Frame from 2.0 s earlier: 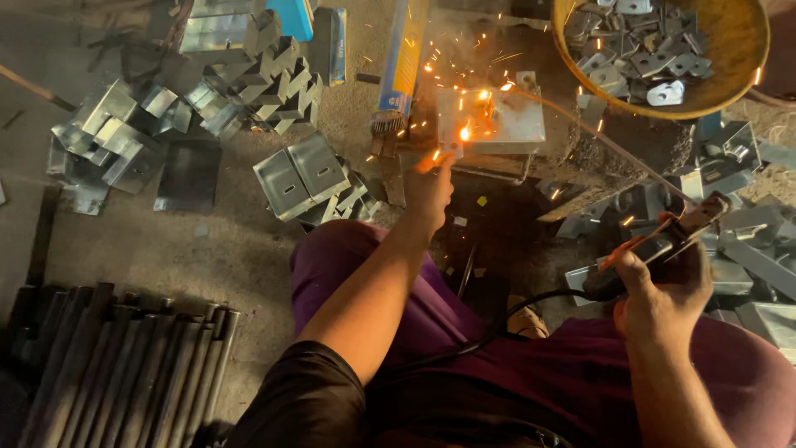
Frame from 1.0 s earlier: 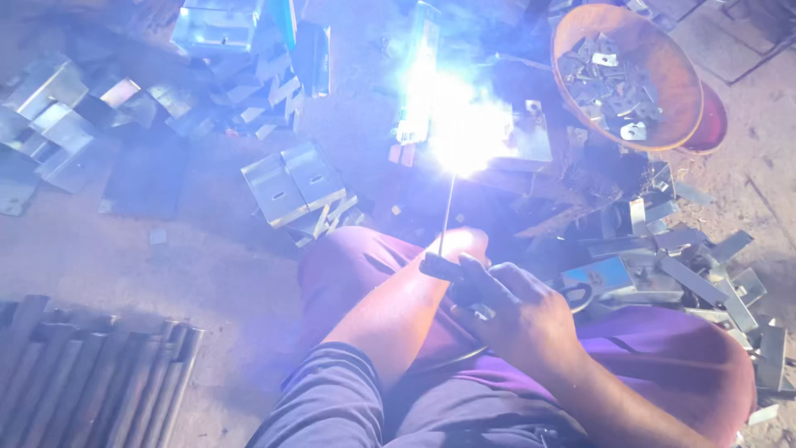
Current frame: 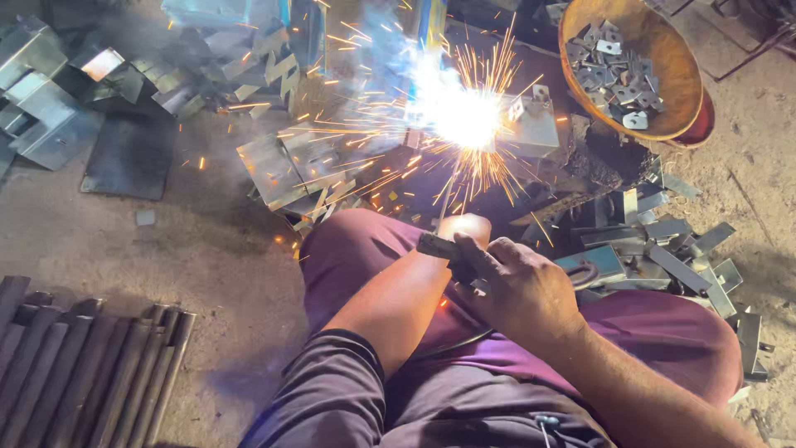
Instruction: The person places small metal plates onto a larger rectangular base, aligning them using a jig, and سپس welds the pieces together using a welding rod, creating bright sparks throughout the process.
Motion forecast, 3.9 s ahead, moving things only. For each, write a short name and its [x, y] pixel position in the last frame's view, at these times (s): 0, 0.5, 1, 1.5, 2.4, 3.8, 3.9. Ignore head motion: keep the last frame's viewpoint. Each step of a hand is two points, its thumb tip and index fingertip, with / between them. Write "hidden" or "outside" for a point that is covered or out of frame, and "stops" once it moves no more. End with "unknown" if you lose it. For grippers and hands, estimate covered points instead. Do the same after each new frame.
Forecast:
electrode holder with welding rod: [455, 256] [460, 256] [461, 253] [463, 257] [761, 343] [652, 444] [668, 446]
rectangular metal box base: [512, 126] [512, 126] [512, 126] [512, 126] [512, 126] [636, 212] outside
left hand: [488, 254]/[479, 244] [488, 253]/[481, 241] [486, 252]/[480, 240] [488, 249]/[483, 236] [500, 196]/[498, 186] [631, 190]/[610, 185] [772, 28]/[778, 28]
right hand: [457, 287]/[458, 238] [470, 290]/[468, 238] [471, 284]/[464, 236] [465, 287]/[468, 240] [752, 295]/[739, 297] outside outside

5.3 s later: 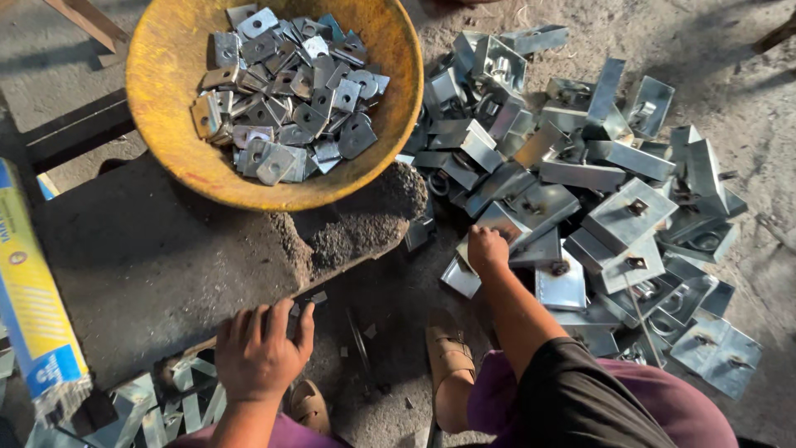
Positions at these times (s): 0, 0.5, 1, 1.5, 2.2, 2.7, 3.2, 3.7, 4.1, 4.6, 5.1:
rectangular metal box base: [494, 234] [478, 242] [409, 327] [210, 358] [231, 350] [234, 353] [229, 348] [234, 347] [235, 350] [222, 363] [146, 433]
small metal plate with hole: hidden hidden hidden hidden hidden hidden hidden hidden [337, 142] [321, 209] [301, 293]
left hand: [309, 304]/[285, 305] [308, 303]/[287, 302] [282, 338]/[282, 331] [82, 390]/[116, 370] [224, 411]/[161, 338] [229, 426]/[160, 338] [229, 412]/[163, 335] [233, 414]/[175, 336] [232, 418]/[178, 339] [219, 421]/[167, 354] [201, 446]/[195, 384]
right hand: [476, 239]/[475, 235] [471, 241]/[471, 226] [427, 315]/[431, 287] [212, 335]/[209, 309] [346, 188]/[310, 160] [345, 180]/[328, 151] [357, 185]/[354, 146] [367, 169]/[364, 138] [338, 145]/[332, 112] [317, 143]/[308, 116] [288, 310]/[278, 292]

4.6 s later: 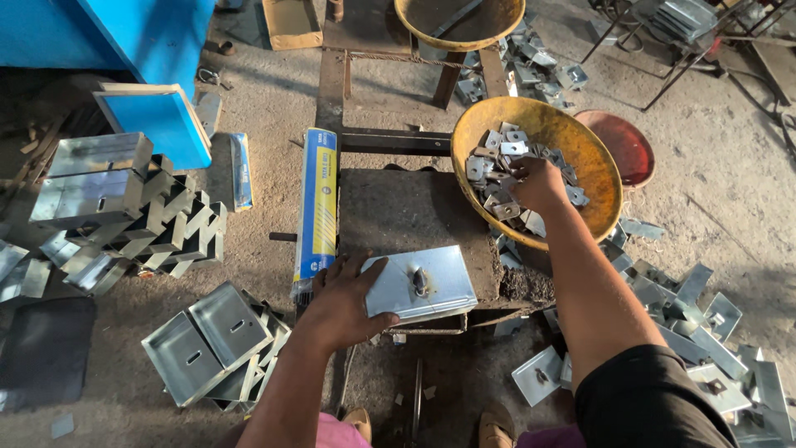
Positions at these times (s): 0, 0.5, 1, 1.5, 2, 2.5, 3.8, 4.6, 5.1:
electrode holder with welding rod: hidden hidden hidden hidden hidden [711, 404] [543, 423] [549, 427] [557, 421]
rectangular metal box base: [419, 284] [411, 266] stops
small metal plate with hole: [511, 227] [486, 274] [452, 340] [390, 304] [372, 296] [372, 298] [368, 297] hidden hidden
left hand: [394, 323]/[380, 260] [446, 309]/[438, 275] [459, 334]/[451, 324] [403, 296]/[383, 288] [365, 289]/[369, 294] [368, 288]/[371, 300] [363, 292]/[366, 299] [363, 291]/[368, 283] [358, 291]/[359, 286]
right hand: [511, 186]/[513, 167] [505, 265]/[504, 251] [512, 328]/[514, 291] [613, 415]/[619, 411] [638, 390]/[643, 386] [724, 409]/[731, 381] outside/[543, 391] outside/[544, 402] outside/[550, 401]

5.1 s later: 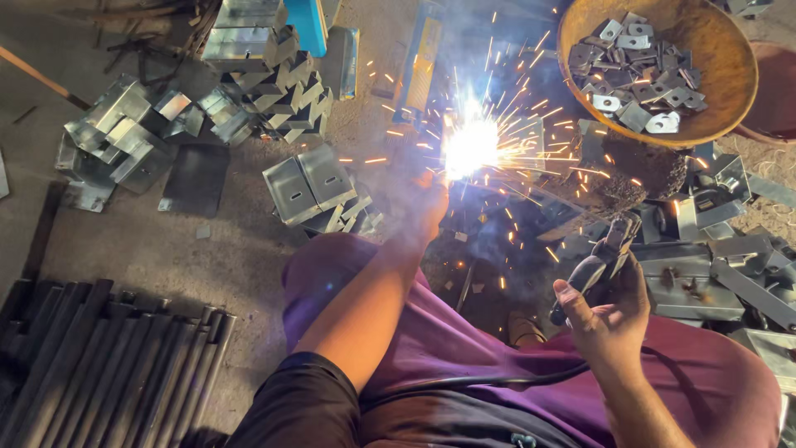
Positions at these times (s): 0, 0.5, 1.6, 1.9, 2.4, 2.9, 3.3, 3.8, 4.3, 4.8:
electrode holder with welding rod: [602, 264] [602, 269] [452, 288] [410, 267] [413, 253] [413, 255] [415, 254] [420, 257] [543, 229] [720, 281]
left hand: [442, 177]/[444, 177] [451, 176]/[452, 190] [489, 206]/[479, 210] [497, 222]/[486, 224] [498, 226]/[489, 226] [508, 202]/[503, 201] [504, 201]/[502, 198] [496, 202]/[498, 198] [469, 263]/[473, 258] [518, 214]/[526, 202]
right hand: [562, 284]/[599, 249] [564, 288]/[596, 256] [452, 317]/[460, 267] [420, 302]/[417, 254] [424, 289]/[416, 238] [422, 290]/[416, 243] [432, 289]/[416, 238] [431, 295]/[423, 247] [569, 231]/[546, 206] outside/[780, 264]

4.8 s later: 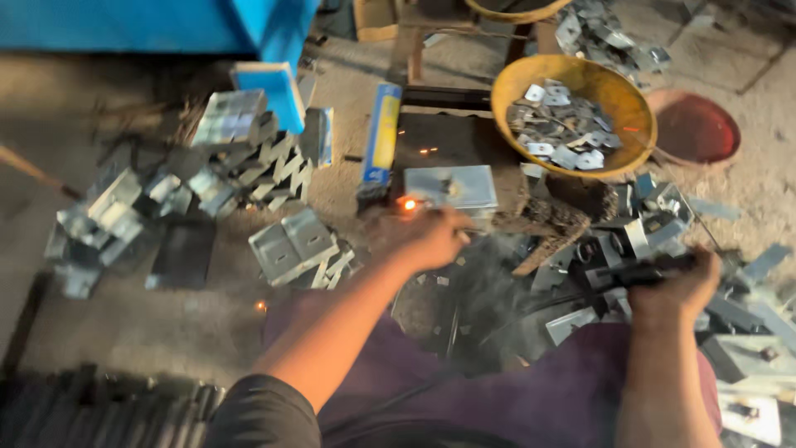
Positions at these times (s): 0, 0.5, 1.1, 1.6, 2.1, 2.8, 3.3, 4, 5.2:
electrode holder with welding rod: [649, 270] [687, 254] [687, 260] [640, 243] [616, 236] [600, 254] [539, 272] [521, 276] [534, 279]
rectangular metal box base: [450, 190] [447, 202] [464, 181] [456, 193] [454, 182] stops
small metal plate with hole: [408, 212] [448, 195] [494, 176] [485, 164] [480, 152] stops
small metal plate with hole: hidden hidden hidden hidden [424, 223] [422, 204] [412, 202] [408, 207] hidden
left hand: [465, 240]/[471, 228] [440, 176]/[449, 181] [454, 173]/[443, 167] [432, 186]/[422, 180] [410, 227]/[410, 219] [422, 212]/[415, 218] [417, 212]/[416, 222] [414, 213]/[414, 222] [420, 217]/[421, 215]
right hand: [707, 243]/[689, 246] [704, 236]/[703, 236] [696, 241]/[697, 247] [614, 242]/[636, 230] [585, 241]/[610, 224] [573, 267]/[603, 242] [509, 292]/[547, 251] [493, 291]/[522, 255] [504, 287]/[530, 260]

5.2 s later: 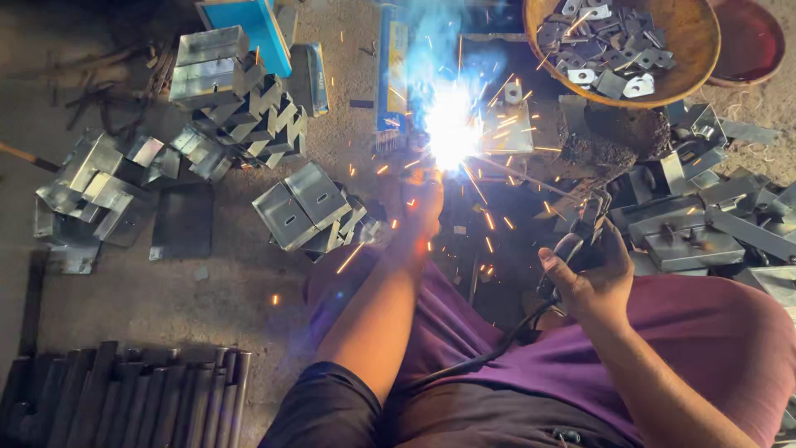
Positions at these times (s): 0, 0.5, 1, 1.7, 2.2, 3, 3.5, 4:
electrode holder with welding rod: [577, 243] [579, 245] [597, 236] [457, 272] [410, 256] [406, 263] [412, 263] [411, 251]
left hand: [438, 171]/[438, 168] [441, 172]/[441, 175] [442, 172]/[436, 174] [464, 177]/[466, 187] [502, 236]/[493, 232] [521, 203]/[512, 198] [514, 199]/[506, 193] [520, 189]/[512, 184]
right hand: [543, 253]/[572, 221] [547, 257]/[577, 221] [561, 244]/[599, 215] [466, 297]/[466, 254] [424, 282]/[408, 245] [417, 279]/[402, 250] [423, 281]/[409, 249] [418, 271]/[406, 239]

